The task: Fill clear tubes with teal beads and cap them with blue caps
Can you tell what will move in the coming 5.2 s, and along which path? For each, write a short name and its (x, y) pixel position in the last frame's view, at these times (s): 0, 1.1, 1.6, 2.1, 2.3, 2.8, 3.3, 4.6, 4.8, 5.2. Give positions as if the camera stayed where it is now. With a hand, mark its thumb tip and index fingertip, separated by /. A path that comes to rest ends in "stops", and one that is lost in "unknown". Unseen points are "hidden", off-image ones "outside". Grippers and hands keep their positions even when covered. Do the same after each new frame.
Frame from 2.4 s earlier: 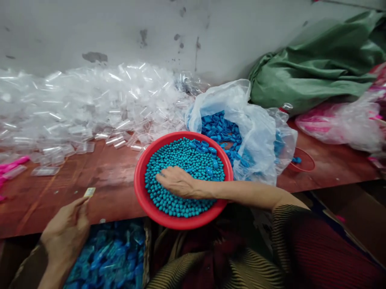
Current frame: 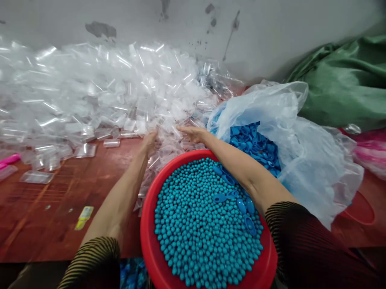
handful of clear tubes: (169, 138) (186, 168) (203, 193) (195, 183) stops
clear plastic tube: hidden hidden hidden hidden hidden (200, 231) (218, 212) (205, 231) (210, 239) (224, 242)
left hand: (159, 127)/(160, 133) (188, 161)/(189, 155) (210, 172)/(210, 153) unknown

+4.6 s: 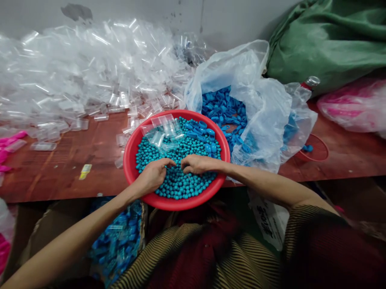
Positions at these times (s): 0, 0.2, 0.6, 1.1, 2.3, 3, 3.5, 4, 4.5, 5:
clear plastic tube: (174, 167) (177, 171) (183, 167) (178, 164) (176, 167) (175, 166) (178, 166) (178, 166) (176, 162) (178, 167)
blue cap: hidden hidden hidden (202, 146) (181, 156) (178, 157) (181, 157) (179, 157) (178, 152) (178, 157)
left hand: (165, 168)/(176, 164) (167, 179)/(180, 172) (182, 168)/(186, 165) (181, 157)/(178, 160) (183, 162)/(179, 162) (181, 161)/(179, 151) (184, 162)/(184, 148) (183, 159)/(182, 153) (181, 158)/(180, 146) (185, 159)/(183, 154)
right hand: (185, 171)/(183, 172) (183, 173)/(185, 173) (176, 168)/(178, 168) (201, 148)/(195, 148) (183, 159)/(182, 155) (182, 159)/(179, 162) (188, 161)/(182, 162) (187, 162)/(181, 160) (183, 160)/(175, 147) (174, 178)/(176, 150)

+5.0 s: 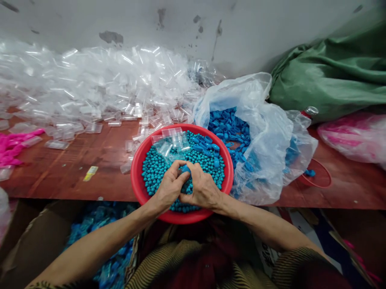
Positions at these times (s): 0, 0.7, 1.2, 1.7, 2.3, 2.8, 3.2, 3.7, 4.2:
clear plastic tube: (184, 178) (181, 177) (170, 180) (114, 178) (118, 183) stops
blue cap: (185, 169) (182, 167) (171, 171) (120, 172) (123, 174) stops
clear plastic tube: hidden hidden hidden (176, 160) (180, 177) (191, 168) (190, 169) (187, 170) (187, 175)
blue cap: hidden hidden hidden hidden hidden hidden (200, 150) (191, 160) (190, 166)
left hand: (192, 172)/(191, 167) (189, 171)/(187, 164) (175, 175)/(174, 170) (119, 169)/(118, 162) (181, 175)/(180, 176) (199, 168)/(197, 167) (194, 165)/(192, 165) (195, 169)/(190, 166) (195, 171)/(192, 161)
right hand: (179, 189)/(184, 161) (179, 192)/(181, 160) (174, 198)/(173, 169) (177, 167)/(174, 159) (181, 178)/(184, 182) (199, 149)/(198, 146) (197, 153)/(196, 147) (197, 164)/(188, 158) (196, 166)/(193, 167)

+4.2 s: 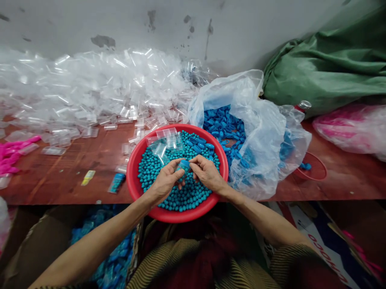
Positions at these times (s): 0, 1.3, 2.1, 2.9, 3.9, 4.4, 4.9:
clear plastic tube: (182, 174) (176, 172) (182, 175) (182, 175) (122, 170) (119, 167) (117, 164)
blue cap: (184, 165) (179, 164) (182, 167) (183, 165) (127, 162) (122, 165) (122, 165)
clear plastic tube: hidden hidden hidden hidden (159, 150) (159, 150) (167, 152)
left hand: (188, 170)/(186, 161) (183, 169)/(181, 156) (190, 169)/(188, 162) (188, 169)/(185, 160) (133, 166)/(130, 157) (148, 157)/(157, 152) (163, 150)/(170, 151)
right hand: (190, 165)/(187, 167) (178, 177)/(175, 158) (176, 188)/(178, 159) (179, 191)/(180, 159) (183, 183)/(179, 164) (184, 184)/(179, 175) (191, 179)/(185, 171)

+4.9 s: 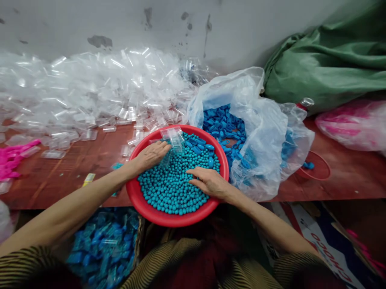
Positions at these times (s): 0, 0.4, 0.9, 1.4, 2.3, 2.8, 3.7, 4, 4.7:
clear plastic tube: (165, 154) (181, 167) (190, 163) (192, 166) (193, 168) (186, 168) (185, 172) (186, 173) (185, 178)
blue cap: hidden hidden hidden hidden hidden (204, 156) (201, 157) (190, 164) (187, 169)
left hand: (162, 153)/(169, 153) (177, 175)/(180, 174) (193, 171)/(193, 162) (196, 173)/(195, 169) (204, 165)/(200, 165) (192, 164)/(190, 162) (191, 170)/(185, 167) (192, 170)/(189, 165) (192, 173)/(190, 163)
right hand: (190, 182)/(185, 174) (209, 159)/(204, 151) (219, 158)/(214, 152) (204, 150)/(205, 147) (202, 150)/(198, 145) (200, 161)/(198, 155) (204, 161)/(198, 158) (195, 166)/(187, 161) (194, 172)/(188, 177)

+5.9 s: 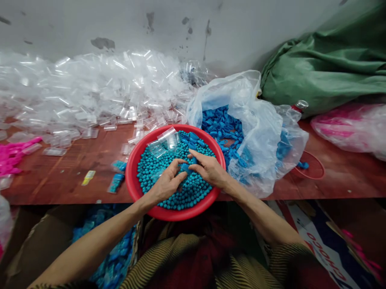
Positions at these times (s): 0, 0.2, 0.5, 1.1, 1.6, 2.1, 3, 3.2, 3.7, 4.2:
clear plastic tube: (182, 175) (180, 175) (181, 176) (179, 175) (176, 177) (107, 174) (113, 179) stops
blue cap: (185, 168) (183, 166) (183, 168) (181, 165) (175, 167) (111, 166) (117, 175) stops
clear plastic tube: (157, 175) (157, 175) (157, 175) (157, 175) (157, 175) (157, 175) (171, 169) (181, 169) (181, 165) (183, 169)
left hand: (190, 172)/(187, 165) (189, 171)/(186, 158) (191, 173)/(188, 164) (184, 168)/(180, 159) (180, 168)/(180, 163) (115, 166)/(109, 159) (167, 175)/(170, 172) (181, 173)/(180, 172) (182, 167)/(178, 164) (183, 177)/(179, 176)
right hand: (189, 167)/(185, 152) (179, 187)/(178, 153) (178, 187)/(184, 151) (177, 189)/(179, 157) (171, 187)/(172, 161) (173, 174)/(170, 169) (182, 173)/(178, 165) (195, 155)/(191, 149) (191, 154)/(188, 147) (189, 156)/(190, 151)

